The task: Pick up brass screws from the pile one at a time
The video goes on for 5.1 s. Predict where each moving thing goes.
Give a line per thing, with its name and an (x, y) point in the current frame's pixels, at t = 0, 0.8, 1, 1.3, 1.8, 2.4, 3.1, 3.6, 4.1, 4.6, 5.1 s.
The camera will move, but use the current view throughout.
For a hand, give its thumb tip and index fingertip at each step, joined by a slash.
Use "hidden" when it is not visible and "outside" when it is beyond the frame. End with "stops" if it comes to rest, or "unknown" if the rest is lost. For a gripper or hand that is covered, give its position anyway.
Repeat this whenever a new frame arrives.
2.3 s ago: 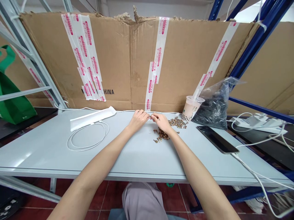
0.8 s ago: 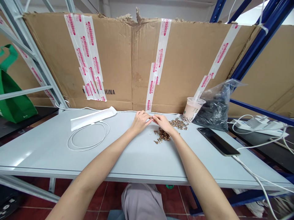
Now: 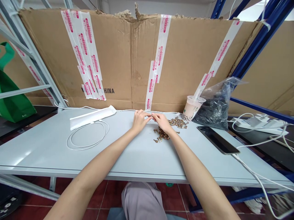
small brass screw: (152, 116) (152, 115) (152, 116) (152, 115) (152, 115) (152, 115) (153, 115) (152, 115) (152, 116) (161, 120) hidden
right hand: (153, 113)/(155, 121) (153, 114)/(154, 119) (154, 113)/(156, 120) (153, 114)/(155, 119) (153, 115)/(155, 119) (153, 114)/(156, 119) (154, 113)/(156, 119) (154, 113)/(156, 118) (154, 114)/(154, 118) (162, 119)/(163, 121) (156, 132)/(153, 130)

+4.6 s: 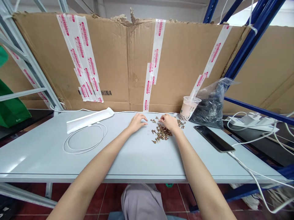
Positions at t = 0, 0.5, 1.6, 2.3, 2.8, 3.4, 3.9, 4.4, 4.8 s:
small brass screw: hidden hidden (155, 123) (150, 119) stops
left hand: (148, 124)/(148, 122) (150, 133)/(150, 130) (151, 129)/(151, 130) (148, 117)/(148, 118) (148, 115)/(148, 116) (149, 115)/(149, 116) (150, 117)/(150, 116) stops
right hand: (159, 120)/(161, 121) (154, 133)/(151, 131) (156, 125)/(156, 125) (151, 119)/(152, 119) (150, 117)/(152, 117) (149, 117)/(151, 116) (150, 116)/(152, 118) stops

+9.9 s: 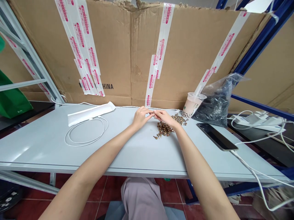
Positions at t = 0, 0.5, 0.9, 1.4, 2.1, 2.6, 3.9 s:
small brass screw: (154, 113) (154, 113) (153, 114) (161, 118) hidden hidden hidden
left hand: (154, 114)/(155, 113) (154, 115)/(154, 114) (154, 115)/(154, 114) (149, 117)/(149, 114) (141, 121)/(141, 118) (145, 122)/(145, 123) (153, 113)/(152, 114)
right hand: (155, 110)/(158, 117) (154, 111)/(158, 118) (154, 113)/(155, 117) (161, 118)/(162, 117) (158, 125)/(157, 124) (156, 115)/(155, 113) (152, 114)/(157, 114)

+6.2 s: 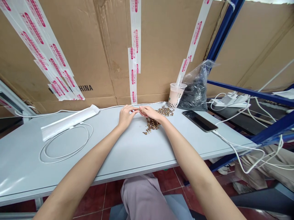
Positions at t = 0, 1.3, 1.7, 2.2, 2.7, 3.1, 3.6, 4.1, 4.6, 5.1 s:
small brass screw: (139, 110) (138, 111) (139, 111) (139, 109) (138, 110) (140, 111) (139, 111) (155, 109) hidden hidden
left hand: (140, 111)/(140, 110) (139, 110)/(139, 111) (140, 112)/(141, 111) (140, 111)/(140, 111) (139, 111)/(139, 111) (140, 112)/(141, 112) (141, 111)/(140, 112) (133, 113)/(134, 111) (131, 122)/(133, 119) (131, 116)/(133, 116)
right hand: (140, 107)/(143, 114) (138, 108)/(141, 112) (139, 106)/(144, 115) (139, 105)/(143, 113) (139, 106)/(142, 114) (139, 107)/(142, 114) (139, 109)/(140, 114) (154, 108)/(157, 107) (147, 126)/(144, 125) (150, 124)/(144, 123)

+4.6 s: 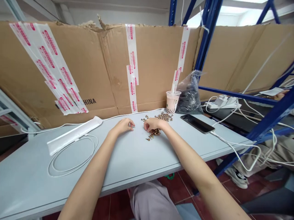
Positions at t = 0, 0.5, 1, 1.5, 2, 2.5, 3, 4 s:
small brass screw: hidden hidden hidden hidden (149, 127) (142, 117) (142, 118) (140, 120)
left hand: (134, 132)/(136, 128) (134, 126)/(136, 126) (135, 128)/(135, 127) (137, 128)/(137, 128) (137, 127)/(136, 129) (140, 119)/(141, 120) (139, 118)/(140, 121) (140, 121)/(140, 121)
right hand: (150, 134)/(147, 133) (152, 131)/(147, 132) (150, 130)/(148, 129) (151, 130)/(148, 128) (152, 129)/(150, 129) (143, 118)/(141, 117) (141, 119)/(143, 118) (140, 121)/(141, 122)

